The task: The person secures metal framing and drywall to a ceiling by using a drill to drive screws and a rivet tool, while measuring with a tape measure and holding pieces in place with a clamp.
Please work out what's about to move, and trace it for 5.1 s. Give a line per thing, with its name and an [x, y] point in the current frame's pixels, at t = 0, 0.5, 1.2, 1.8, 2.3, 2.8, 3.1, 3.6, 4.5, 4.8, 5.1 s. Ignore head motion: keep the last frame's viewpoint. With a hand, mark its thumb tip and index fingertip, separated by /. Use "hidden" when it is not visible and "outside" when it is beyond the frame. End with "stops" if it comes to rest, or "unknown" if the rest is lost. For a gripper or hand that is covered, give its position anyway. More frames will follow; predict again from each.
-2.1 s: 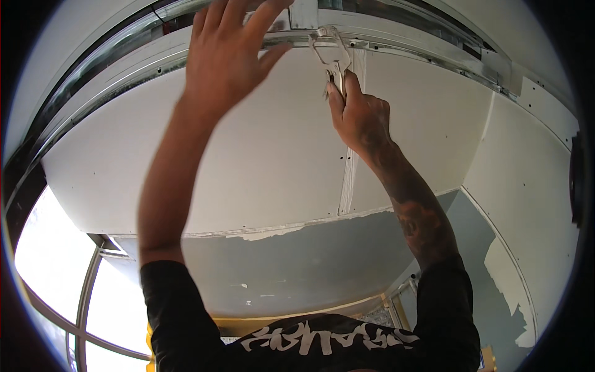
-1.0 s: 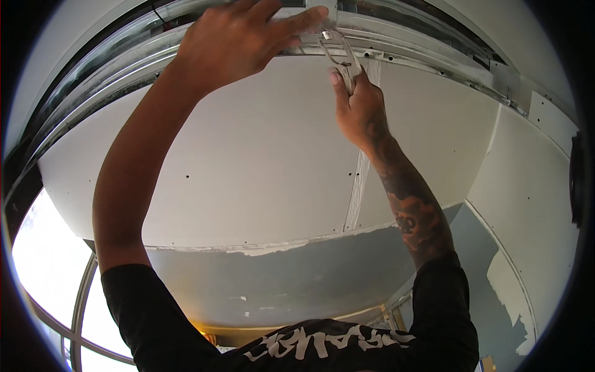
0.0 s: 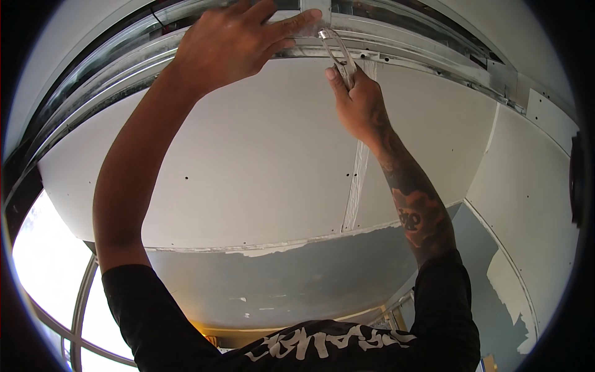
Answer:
silver locking C-clamp pliers: [343, 63] [342, 62] [340, 64] hidden hidden hidden [356, 83] stops
yellow and black tape measure: hidden hidden hidden outside outside outside outside outside [315, 328] [324, 248] [305, 206]
left hand: [284, 49]/[327, 19] [288, 46]/[331, 17] [294, 42]/outside [276, 310]/[282, 306] [285, 324]/[285, 321] [259, 332]/[262, 327] [269, 334]/[269, 326] [301, 360]/[301, 359] [248, 246]/[258, 232] [258, 277]/[270, 270] [249, 269]/[258, 263]
right hand: [329, 73]/[340, 83] [327, 69]/[339, 82] [331, 83]/[351, 87] outside outside outside outside outside [305, 335]/[330, 315] [313, 250]/[357, 221] [291, 200]/[334, 183]

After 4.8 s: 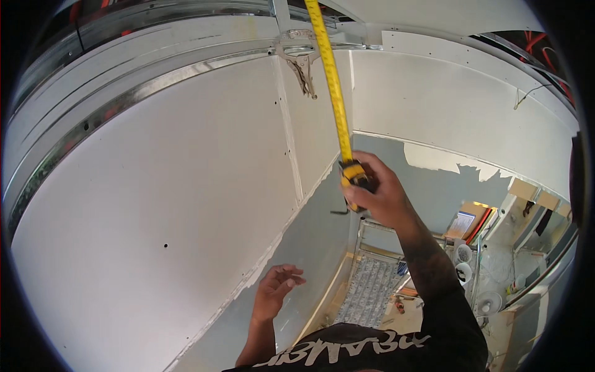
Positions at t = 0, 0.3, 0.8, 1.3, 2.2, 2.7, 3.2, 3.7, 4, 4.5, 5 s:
yellow and black tape measure: [355, 180] [316, 170] [306, 168] [395, 224] outside outside outside outside hidden hidden hidden
red-orange cordless drill with black battery: outside outside outside outside outside outside outside outside [465, 280] [451, 99] [417, 63]
left hand: [293, 280]/[292, 268] [274, 285]/[274, 276] [269, 288]/[269, 279] [313, 296]/[313, 293] [334, 331]/[327, 328] [327, 337]/[318, 334] [327, 327]/[318, 325] [321, 311]/[315, 310] [306, 217]/[321, 217] [141, 57]/[201, 0] [182, 12]/[234, 30]
right hand: [345, 193]/[347, 159] [303, 173]/[312, 148] [291, 172]/[300, 148] [380, 231]/[396, 202] [432, 370]/outside [437, 343]/[439, 342] outside outside [460, 284]/[461, 282] [452, 106]/[441, 87] [412, 63]/[399, 49]

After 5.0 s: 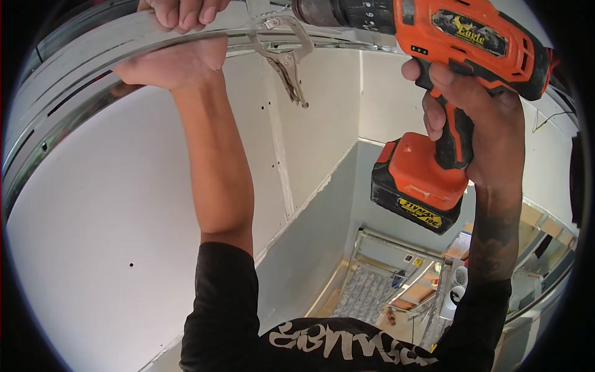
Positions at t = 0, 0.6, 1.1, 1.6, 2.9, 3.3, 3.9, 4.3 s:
red-orange cordless drill with black battery: [451, 74] [452, 61] [456, 56] [456, 56] [447, 70] [440, 71] [449, 64] [443, 61]
left hand: [109, 14]/[172, 25] [81, 65]/[157, 36] [80, 62]/[162, 34] [85, 76]/[153, 32] [89, 75]/[161, 34] [99, 49]/[162, 34] [108, 45]/[157, 35] [105, 49]/[158, 30]
right hand: [444, 74]/[423, 50] [434, 64]/[413, 42] [436, 68]/[417, 45] [433, 66]/[418, 52] [409, 94]/[412, 96] [405, 99]/[393, 76] [413, 94]/[416, 79] [411, 92]/[417, 82]

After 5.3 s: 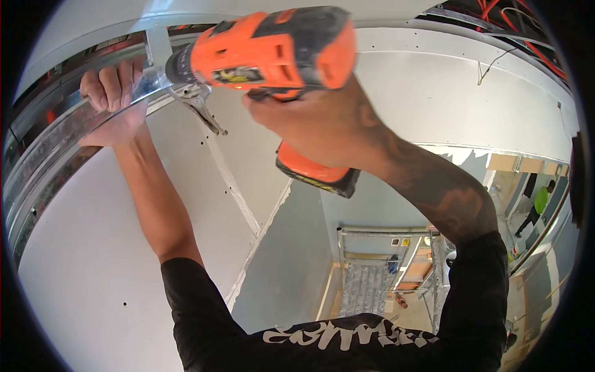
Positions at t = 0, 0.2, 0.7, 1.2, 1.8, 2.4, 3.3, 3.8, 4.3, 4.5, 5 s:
red-orange cordless drill with black battery: [274, 65] [266, 59] [308, 64] [427, 259] outside outside outside stops
black rivet tool with yellow handles: hidden hidden hidden [457, 305] [457, 305] [457, 305] [457, 305] [457, 305] [452, 325] [447, 310] [473, 288]
left hand: [64, 146]/[99, 108] [67, 159]/[96, 111] [60, 152]/[93, 111] unknown
right hand: [257, 95]/[250, 73] [265, 98]/[262, 88] [291, 105]/[295, 104] [413, 278]/[417, 265] outside unknown

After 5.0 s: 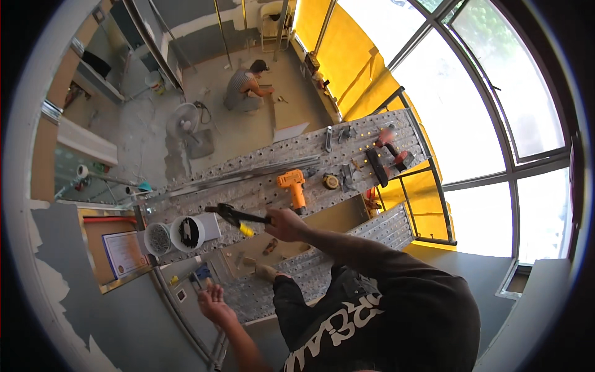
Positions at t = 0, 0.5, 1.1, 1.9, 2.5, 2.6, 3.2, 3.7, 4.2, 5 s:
black rivet tool with yellow handles: [238, 219] [376, 286] outside outside hidden hidden hidden hidden hidden hidden
left hand: [201, 291]/[203, 288] [307, 339]/[304, 328] outside outside outside unknown
right hand: [269, 228]/[271, 221] [375, 296]/[357, 276] [382, 367]/outside outside unknown

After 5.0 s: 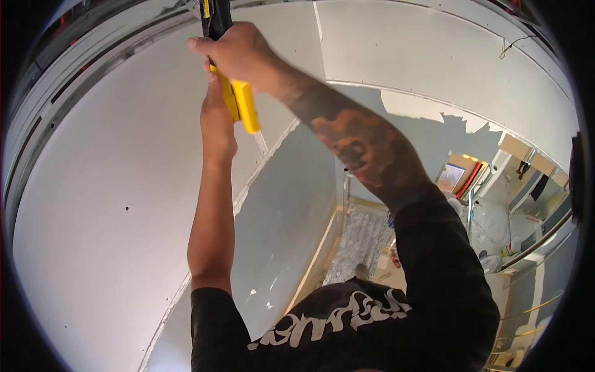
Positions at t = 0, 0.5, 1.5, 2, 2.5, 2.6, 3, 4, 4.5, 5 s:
silver locking C-clamp pliers: [209, 25] [209, 25] [209, 25] [209, 25] [209, 25] [209, 25] [209, 25] [209, 25] [215, 23] [230, 30]
black rivet tool with yellow handles: [226, 56] [231, 48] [229, 51] [296, 176] [426, 274] [426, 279] [442, 284] hidden hidden hidden
left hand: [212, 72]/[239, 80] [216, 68]/[243, 79] [210, 71]/[240, 82] [264, 185]/[263, 185] [292, 288]/[285, 291] [295, 283]/[289, 285] [310, 260]/[299, 264] [239, 95]/[239, 92] [237, 49]/[241, 51] [222, 52]/[219, 42]
right hand: [191, 49]/[209, 61] [191, 44]/[204, 51] [192, 37]/[204, 46] [328, 189]/[321, 178] [420, 277]/[419, 279] [423, 282]/[422, 283] [430, 285]/[434, 284] [294, 84]/[291, 77] [225, 49]/[241, 45] [218, 35]/[234, 37]

